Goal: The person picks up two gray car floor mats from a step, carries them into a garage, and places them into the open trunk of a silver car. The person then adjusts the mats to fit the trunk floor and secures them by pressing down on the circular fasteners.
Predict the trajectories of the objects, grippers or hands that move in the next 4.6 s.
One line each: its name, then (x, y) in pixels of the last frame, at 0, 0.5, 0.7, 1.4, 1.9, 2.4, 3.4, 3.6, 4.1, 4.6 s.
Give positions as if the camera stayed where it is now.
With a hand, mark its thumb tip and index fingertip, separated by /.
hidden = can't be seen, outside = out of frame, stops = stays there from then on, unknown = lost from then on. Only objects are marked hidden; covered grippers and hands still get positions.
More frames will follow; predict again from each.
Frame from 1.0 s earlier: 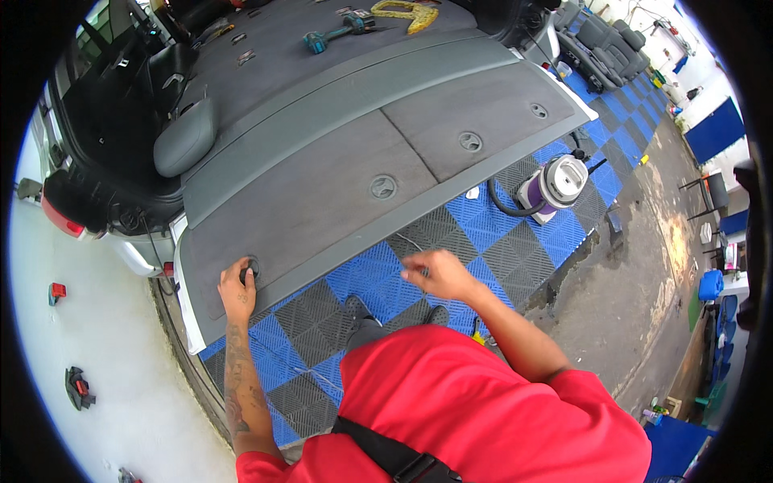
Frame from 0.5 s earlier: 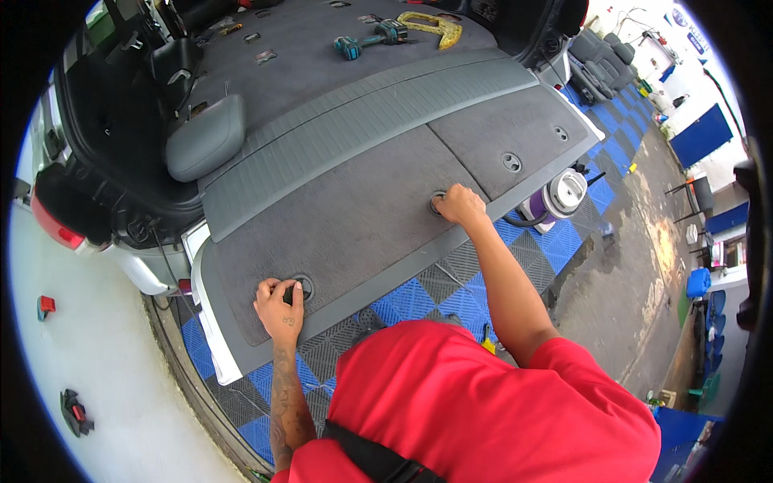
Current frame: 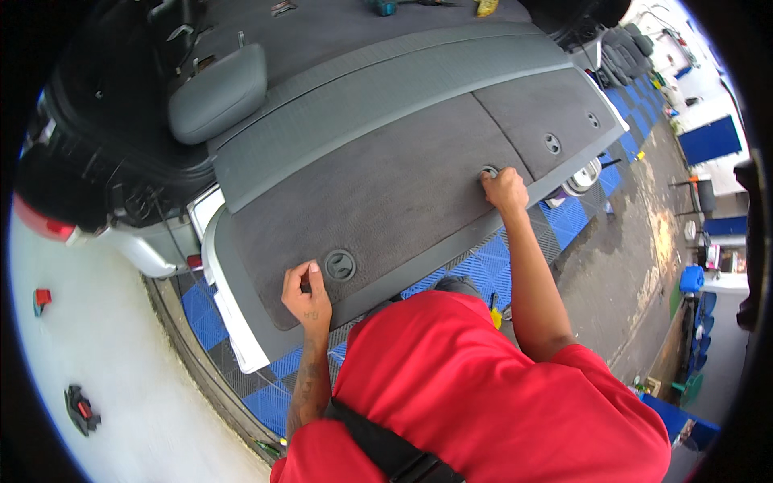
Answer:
left hand: (314, 265)/(312, 264) (330, 266)/(327, 265) (329, 266)/(326, 266) (331, 263)/(327, 263) (333, 275)/(328, 263) (332, 269)/(323, 261) (333, 271)/(334, 258) (326, 269)/(337, 264) (387, 279)/(374, 263) (512, 200)/(502, 169)
right hand: (482, 174)/(499, 181) (488, 174)/(494, 188) (486, 174)/(494, 187) (489, 183)/(493, 176) (499, 166)/(504, 178) (533, 183)/(527, 188) (490, 188)/(486, 193) (503, 198)/(498, 202) (540, 207)/(535, 212) (528, 206)/(523, 206)

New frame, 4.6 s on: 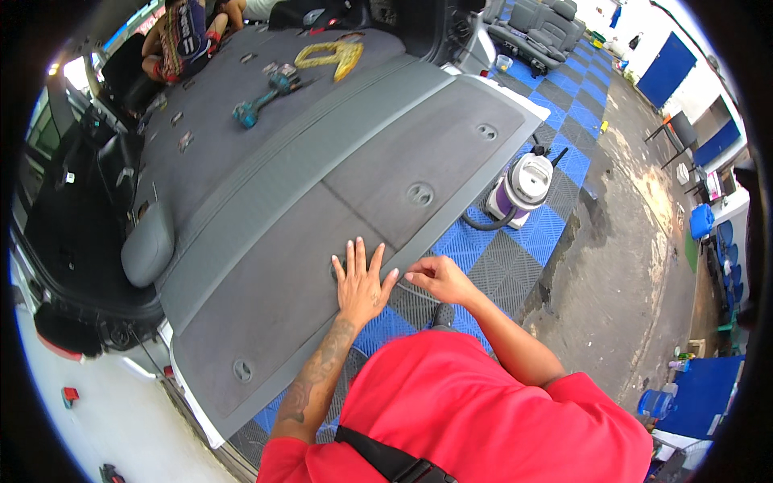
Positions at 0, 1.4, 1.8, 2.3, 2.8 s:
left hand: (394, 273)/(377, 244) (479, 151)/(472, 144) (468, 147)/(476, 146) (468, 149)/(470, 146) (438, 175)/(411, 166)
right hand: (409, 275)/(411, 274) (497, 200)/(495, 206) (537, 143)/(533, 147) (508, 112)/(505, 117) (479, 139)/(466, 119)

